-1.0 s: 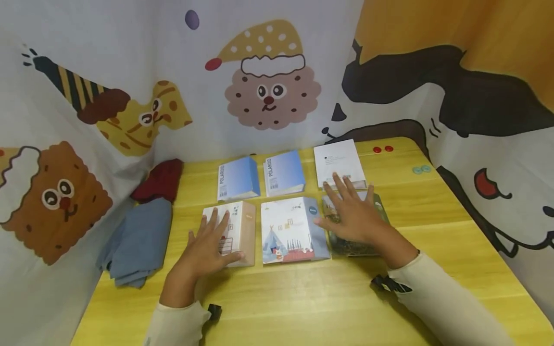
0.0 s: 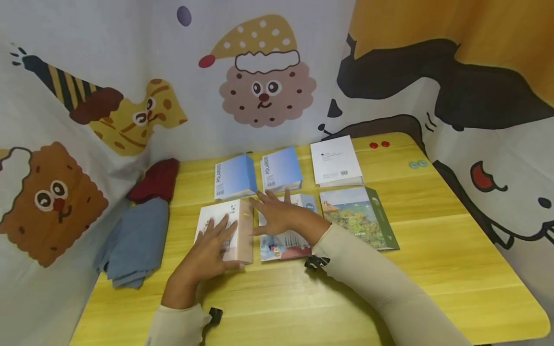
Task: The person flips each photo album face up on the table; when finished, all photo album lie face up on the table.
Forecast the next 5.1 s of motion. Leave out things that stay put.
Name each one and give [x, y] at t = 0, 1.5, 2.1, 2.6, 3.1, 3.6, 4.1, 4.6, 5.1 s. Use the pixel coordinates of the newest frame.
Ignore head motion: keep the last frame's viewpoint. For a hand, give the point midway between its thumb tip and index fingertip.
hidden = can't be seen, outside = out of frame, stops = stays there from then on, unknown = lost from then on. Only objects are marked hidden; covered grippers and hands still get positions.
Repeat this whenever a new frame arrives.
left hand: [240, 244] [234, 234] [219, 234] [211, 227] [216, 236] [252, 230] [287, 235] [301, 238] [302, 241]

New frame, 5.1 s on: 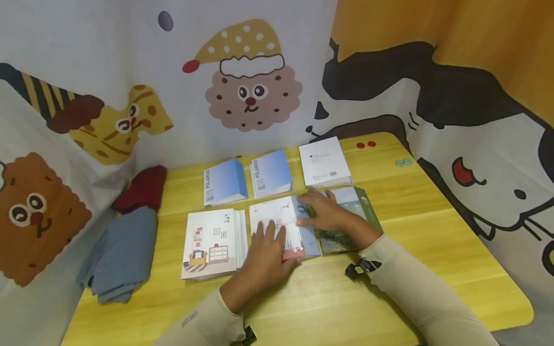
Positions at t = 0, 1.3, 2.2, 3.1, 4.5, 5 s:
white and blue photo album with tent illustration: [284, 230] [285, 221] [280, 228] [272, 233] stops
left hand: [294, 243] [280, 231] [269, 234] [285, 236] [346, 233] [348, 236]
right hand: [298, 209] [293, 210] [291, 230] [319, 210] [362, 197] [363, 198]

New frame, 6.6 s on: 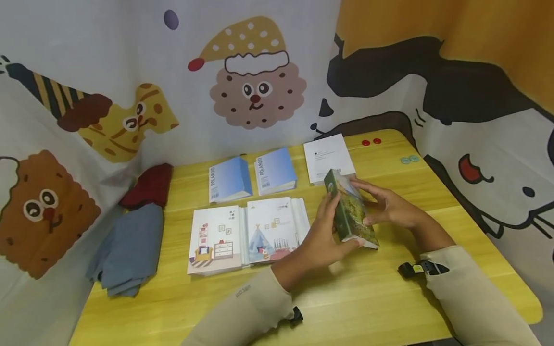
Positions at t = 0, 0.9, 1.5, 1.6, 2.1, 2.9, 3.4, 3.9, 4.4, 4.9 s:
green photo album with landscape painting: [350, 210] [344, 219] stops
left hand: [352, 214] [336, 221] [313, 214] [302, 210] [251, 191] [234, 182] [233, 183] [234, 184] [232, 178] [224, 170]
right hand: [358, 203] [354, 213] [353, 206] [350, 204] [317, 199] [267, 199] [255, 200] [245, 191] [244, 187] [238, 183]

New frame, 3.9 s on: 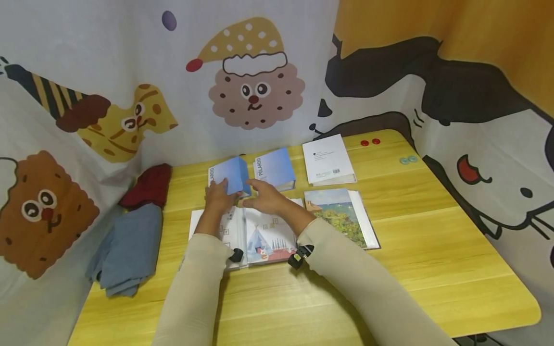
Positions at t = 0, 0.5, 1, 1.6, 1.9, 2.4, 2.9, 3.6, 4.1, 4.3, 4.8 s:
blue gradient Polaroid photo album: [274, 171] [274, 171] [274, 171] [274, 171] [274, 171] [274, 171] [274, 171] [274, 171] [274, 169] [274, 166] [272, 159]
left hand: [233, 185] [230, 179] [222, 170] [214, 175] [205, 182] [207, 190] [230, 184] [274, 187] [280, 188] [279, 184] [276, 170]
right hand: [244, 191] [242, 187] [236, 183] [236, 190] [249, 184] [272, 176] [282, 167] [287, 171] [289, 168] [287, 165] [280, 163]

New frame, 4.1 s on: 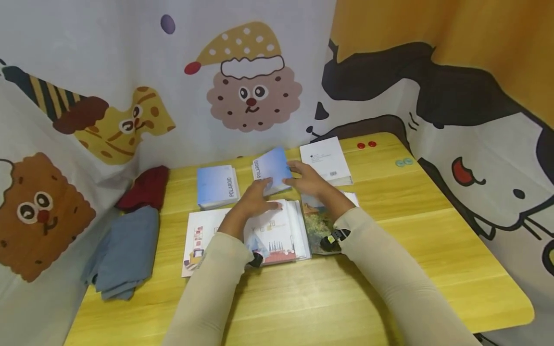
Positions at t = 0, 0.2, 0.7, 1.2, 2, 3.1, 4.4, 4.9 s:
blue gradient Polaroid photo album: [272, 171] [272, 168] [269, 161] [258, 167] [260, 175] stops
plain white photo album with small print: [325, 162] [325, 162] [325, 162] [325, 162] [325, 162] [325, 162] [326, 155] [318, 151]
left hand: [277, 190] [277, 186] [273, 172] [256, 168] [249, 177] [293, 173] [325, 177] [321, 156]
right hand: [286, 170] [284, 167] [278, 164] [276, 170] [299, 167] [339, 159] [347, 157] [336, 157]

